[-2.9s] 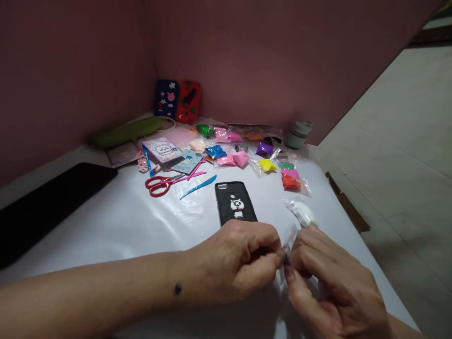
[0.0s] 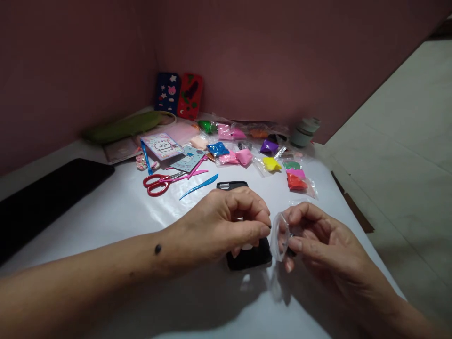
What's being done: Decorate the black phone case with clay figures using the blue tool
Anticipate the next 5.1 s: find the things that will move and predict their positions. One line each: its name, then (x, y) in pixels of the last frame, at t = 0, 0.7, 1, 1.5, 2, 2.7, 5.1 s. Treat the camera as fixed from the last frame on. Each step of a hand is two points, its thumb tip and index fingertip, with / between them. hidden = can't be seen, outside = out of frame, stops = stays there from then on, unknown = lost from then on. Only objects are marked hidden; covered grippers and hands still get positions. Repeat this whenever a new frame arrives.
clear bag of black clay: (282, 241) (299, 262) stops
tiny piece of black clay: (270, 227) (265, 221) (266, 223) (271, 238) hidden hidden hidden
left hand: (269, 232)/(268, 236) (267, 217)/(263, 227) (268, 218)/(264, 236) (275, 236)/(266, 262) (243, 178)/(249, 189) (231, 182)/(228, 196) (224, 183)/(218, 198)
right hand: (287, 238)/(291, 225) (302, 237)/(291, 243) (295, 228)/(284, 222) (279, 248)/(263, 237) (284, 205)/(285, 229) (264, 209)/(261, 214) (266, 198)/(267, 208)

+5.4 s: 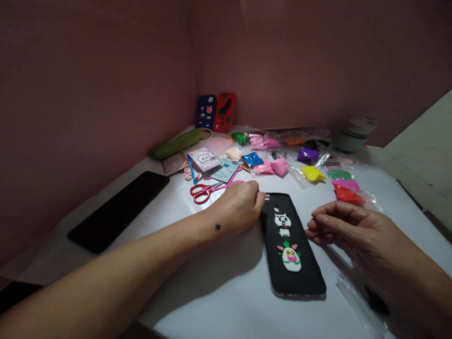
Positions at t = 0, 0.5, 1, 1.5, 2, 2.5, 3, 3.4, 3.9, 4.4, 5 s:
tiny piece of black clay: hidden hidden (316, 234) (314, 235) (310, 235) (309, 237) (308, 235) (308, 236) (307, 231) (306, 226) (295, 225)
left hand: (262, 194)/(258, 207) (262, 192)/(257, 205) (309, 245)/(314, 237) (303, 232)/(309, 236) (301, 231)/(304, 235) (304, 235)/(302, 239) (302, 235)/(305, 233) (303, 234)/(304, 239) (304, 241)/(301, 246) (275, 207)/(282, 216) (258, 200)/(261, 208)
right hand: (314, 215)/(315, 221) (316, 212)/(312, 219) (319, 225)/(326, 256) (318, 227)/(319, 257) (315, 240)/(310, 246) (312, 239)/(309, 252) (313, 239)/(313, 253) (310, 237)/(310, 254) (310, 238)/(311, 256) (314, 225)/(312, 239) (303, 226)/(295, 229)

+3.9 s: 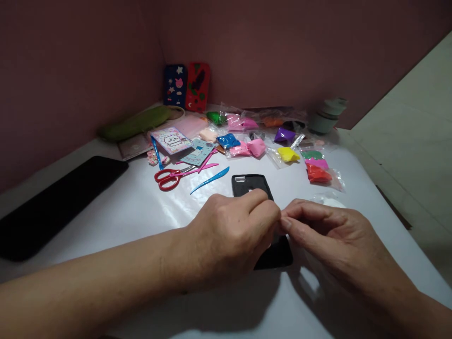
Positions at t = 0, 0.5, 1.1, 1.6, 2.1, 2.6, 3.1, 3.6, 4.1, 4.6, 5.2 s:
black phone case with clay figures: (271, 250) (271, 250) (271, 250) (271, 250) (271, 250) (271, 250) (271, 250) (271, 250) (271, 250) (265, 212) (267, 214)
tiny piece of black clay: (276, 211) (276, 207) (266, 207) (262, 205) hidden hidden hidden hidden hidden hidden hidden
left hand: (271, 222)/(270, 227) (245, 190)/(251, 199) (231, 184)/(233, 192) (228, 183)/(231, 190) (227, 182)/(233, 189) (228, 183)/(232, 191) (229, 182)/(233, 188) (230, 182)/(230, 189) (237, 194)/(237, 198) (242, 192)/(236, 194) (256, 196)/(249, 200)
right hand: (277, 219)/(278, 236) (283, 205)/(281, 219) (273, 207)/(267, 211) (270, 208)/(262, 207) (272, 211)/(263, 204) (272, 213)/(262, 208) (273, 215)/(261, 207) (277, 212)/(269, 206) (279, 199)/(278, 194) (276, 201)/(271, 180) (272, 199)/(267, 183)

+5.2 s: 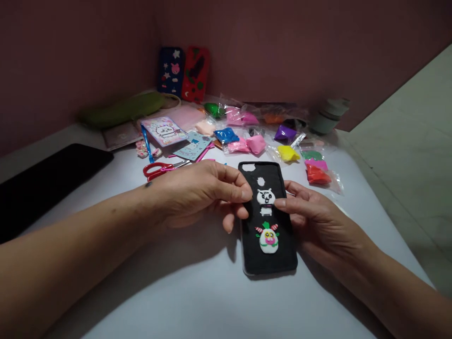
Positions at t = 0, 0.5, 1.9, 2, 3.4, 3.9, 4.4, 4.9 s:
black phone case with clay figures: (267, 218) (267, 219) (266, 219) (266, 219) (267, 237) stops
left hand: (256, 197)/(248, 202) (254, 196)/(250, 203) (253, 198)/(247, 205) (252, 198)/(247, 205) (258, 203)/(266, 211) (275, 217)/(265, 231) (273, 225)/(263, 237) (247, 210)/(241, 224)
right hand: (272, 201)/(267, 183) (266, 203)/(266, 185) (268, 201)/(259, 185) (268, 202)/(259, 185) (285, 203)/(279, 180) (277, 226)/(264, 219) (277, 227)/(264, 223) (294, 191)/(295, 194)

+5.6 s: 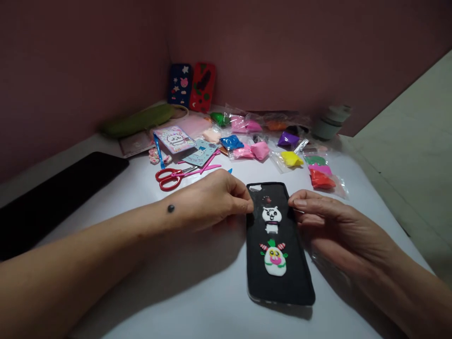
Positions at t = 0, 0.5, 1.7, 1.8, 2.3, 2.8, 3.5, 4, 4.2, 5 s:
black phone case with clay figures: (275, 243) (273, 236) (279, 234) (279, 234) (277, 232) (274, 231) (274, 235) (274, 234) (275, 232) (270, 232)
left hand: (255, 209)/(251, 218) (260, 212)/(259, 221) (258, 231)/(259, 233) (258, 234)/(258, 239) (254, 221)/(258, 224) (256, 204)/(256, 204) (263, 209)/(262, 221) (254, 202)/(260, 203) (258, 199)/(252, 180) (273, 218)/(263, 185)
right hand: (293, 202)/(298, 204) (293, 200)/(301, 198) (293, 198)/(303, 197) (293, 197)/(303, 196) (294, 197)/(310, 191) (299, 199)/(311, 194) (296, 200)/(308, 196) (298, 201)/(306, 195) (301, 199)/(309, 195) (304, 202)/(303, 200)

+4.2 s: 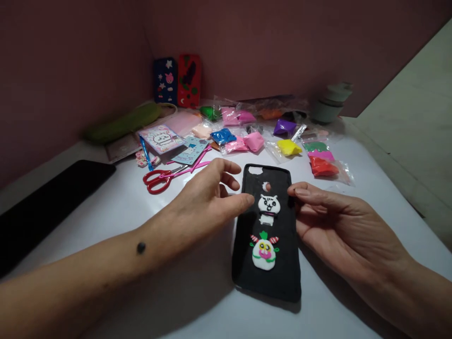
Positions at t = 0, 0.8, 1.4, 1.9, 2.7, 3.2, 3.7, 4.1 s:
black phone case with clay figures: (267, 232) (263, 232) (265, 233) (261, 235) stops
left hand: (249, 195)/(242, 175) (267, 215)/(256, 179) (265, 210)/(257, 183) (268, 218)/(259, 191) (278, 220)/(266, 191) (276, 221)/(266, 190) (273, 223)/(260, 189) (277, 223)/(266, 190)
right hand: (296, 192)/(305, 186) (299, 195)/(299, 192) (297, 196)/(298, 192) (292, 195)/(297, 194) (294, 195)/(298, 192) (298, 200)/(304, 199) (296, 197)/(305, 198) (298, 199)/(301, 197)

